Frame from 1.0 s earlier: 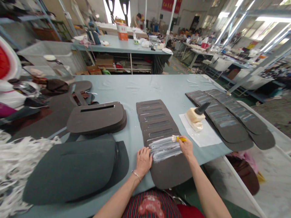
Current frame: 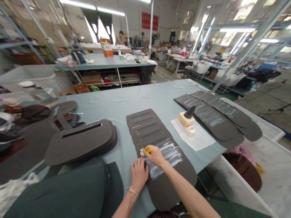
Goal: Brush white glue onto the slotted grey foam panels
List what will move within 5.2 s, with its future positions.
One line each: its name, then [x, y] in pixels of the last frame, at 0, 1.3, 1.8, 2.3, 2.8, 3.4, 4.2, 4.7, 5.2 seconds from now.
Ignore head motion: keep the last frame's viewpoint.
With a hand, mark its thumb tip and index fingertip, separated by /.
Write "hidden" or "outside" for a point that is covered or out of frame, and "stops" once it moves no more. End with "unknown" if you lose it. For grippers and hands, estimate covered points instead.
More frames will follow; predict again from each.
yellow-handled glue brush: [146, 151] [202, 132] [155, 146] [168, 136] [148, 144] [168, 139] [167, 142] [144, 136] [152, 130]
left hand: [145, 166]/[146, 159] [137, 166]/[136, 165] [142, 158]/[141, 153] [140, 157]/[140, 153] [140, 158]/[139, 152] [141, 163]/[143, 158] [142, 163]/[144, 159] [137, 148]/[138, 144] [137, 147]/[138, 143]
right hand: [149, 150]/[148, 149] [203, 131]/[202, 131] [156, 145]/[155, 145] [168, 135]/[168, 136] [150, 144]/[150, 144] [167, 139]/[167, 140] [166, 143]/[167, 144] [145, 136]/[145, 136] [153, 131]/[153, 131]

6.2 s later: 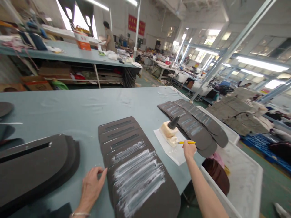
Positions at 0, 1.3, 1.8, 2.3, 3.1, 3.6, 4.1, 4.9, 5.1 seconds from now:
yellow-handled glue brush: [186, 142] [128, 150] [116, 157] [115, 143] [117, 139] [140, 132] [120, 144] [142, 135] [135, 137]
left hand: [106, 170]/[103, 173] [106, 170]/[107, 164] [106, 169]/[107, 164] [104, 159]/[106, 155] [103, 159]/[105, 154] [102, 159]/[105, 154] [103, 166]/[108, 159] stops
right hand: [186, 141]/[184, 143] [129, 149]/[130, 149] [119, 155]/[120, 154] [116, 143]/[117, 143] [116, 139]/[117, 140] [141, 130]/[142, 131] [121, 142]/[121, 143] [142, 134]/[143, 135] [135, 137]/[135, 138]

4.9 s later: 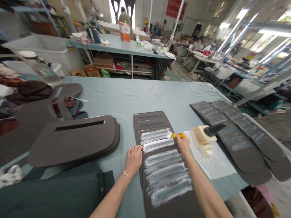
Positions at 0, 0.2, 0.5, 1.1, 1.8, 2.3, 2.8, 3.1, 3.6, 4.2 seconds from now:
yellow-handled glue brush: [176, 136] [171, 136] [153, 144] [180, 143] [151, 157] [161, 155] [185, 148] [159, 155] [155, 165] [156, 181]
left hand: [141, 153]/[144, 148] [140, 153]/[143, 148] [141, 161]/[144, 156] [141, 161]/[143, 156] [144, 169]/[146, 162] [145, 170]/[147, 162] [145, 170]/[147, 162] [143, 174]/[146, 168] [144, 179]/[148, 172] [145, 191]/[150, 186]
right hand: [177, 134]/[176, 135] [171, 136]/[170, 137] [154, 143]/[153, 144] [181, 142]/[180, 143] [157, 155]/[155, 155] [168, 153]/[166, 152] [187, 147]/[186, 147] [161, 156]/[159, 155] [163, 163]/[160, 162] [159, 180]/[157, 179]

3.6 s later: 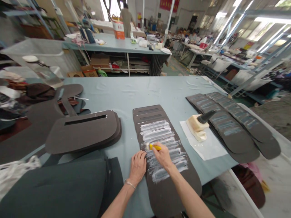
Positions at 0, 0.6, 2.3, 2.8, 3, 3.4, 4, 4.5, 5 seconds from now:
yellow-handled glue brush: [153, 147] [154, 158] [222, 147] [214, 140] [213, 143] [157, 117] [163, 109] [162, 111] [146, 107]
left hand: [145, 159]/[148, 154] [146, 168]/[150, 164] [144, 166]/[141, 166] [139, 160]/[138, 158] [139, 149]/[137, 146] [138, 124]/[138, 121] [136, 123]/[137, 119] [136, 122]/[136, 119] [136, 116]/[137, 113]
right hand: [159, 145]/[157, 145] [156, 157]/[155, 157] [223, 146]/[224, 146] [215, 141]/[215, 140] [210, 141]/[211, 142] [158, 116]/[159, 117] [162, 109]/[162, 110] [163, 110]/[163, 110] [147, 106]/[147, 107]

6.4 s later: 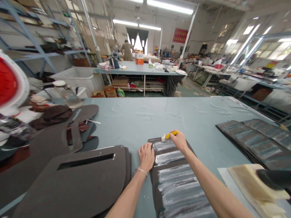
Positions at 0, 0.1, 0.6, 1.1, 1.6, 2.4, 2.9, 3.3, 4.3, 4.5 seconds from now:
yellow-handled glue brush: [169, 136] [160, 135] [167, 135] [165, 136] [188, 135] [175, 143] [194, 145] [163, 159] [192, 163] [201, 160]
left hand: [151, 150]/[153, 146] [152, 151]/[153, 146] [152, 151]/[153, 146] [153, 151]/[154, 146] [149, 150]/[150, 145] [150, 160]/[154, 156] [151, 167]/[156, 161] [153, 176]/[156, 171] [154, 179]/[158, 174] [155, 180]/[159, 175]
right hand: [171, 134]/[170, 134] [163, 134]/[161, 135] [170, 133]/[168, 134] [169, 134]/[167, 135] [188, 135]/[186, 135] [177, 143]/[175, 143] [197, 144]/[195, 144] [170, 157]/[168, 157] [193, 163]/[190, 162] [206, 159]/[202, 159]

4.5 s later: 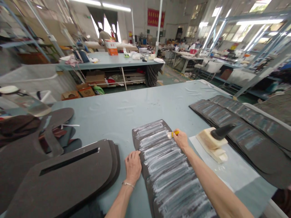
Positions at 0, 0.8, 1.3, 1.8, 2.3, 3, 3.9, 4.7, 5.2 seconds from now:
yellow-handled glue brush: [173, 134] [245, 161] [239, 166] [153, 145] [172, 133] [164, 132] [156, 125] [147, 126] [160, 118]
left hand: [139, 157]/[142, 153] [141, 171]/[138, 176] [137, 169]/[139, 170] [141, 158]/[143, 152] [138, 156]/[141, 152] [135, 151]/[139, 147] [133, 142]/[137, 138] [133, 140]/[136, 137] [132, 139]/[136, 134]
right hand: [176, 132]/[174, 133] [247, 160]/[244, 161] [239, 164]/[236, 164] [153, 145]/[153, 144] [174, 132]/[174, 132] [164, 131]/[164, 132] [157, 124]/[157, 124] [147, 126]/[147, 126] [160, 117]/[160, 117]

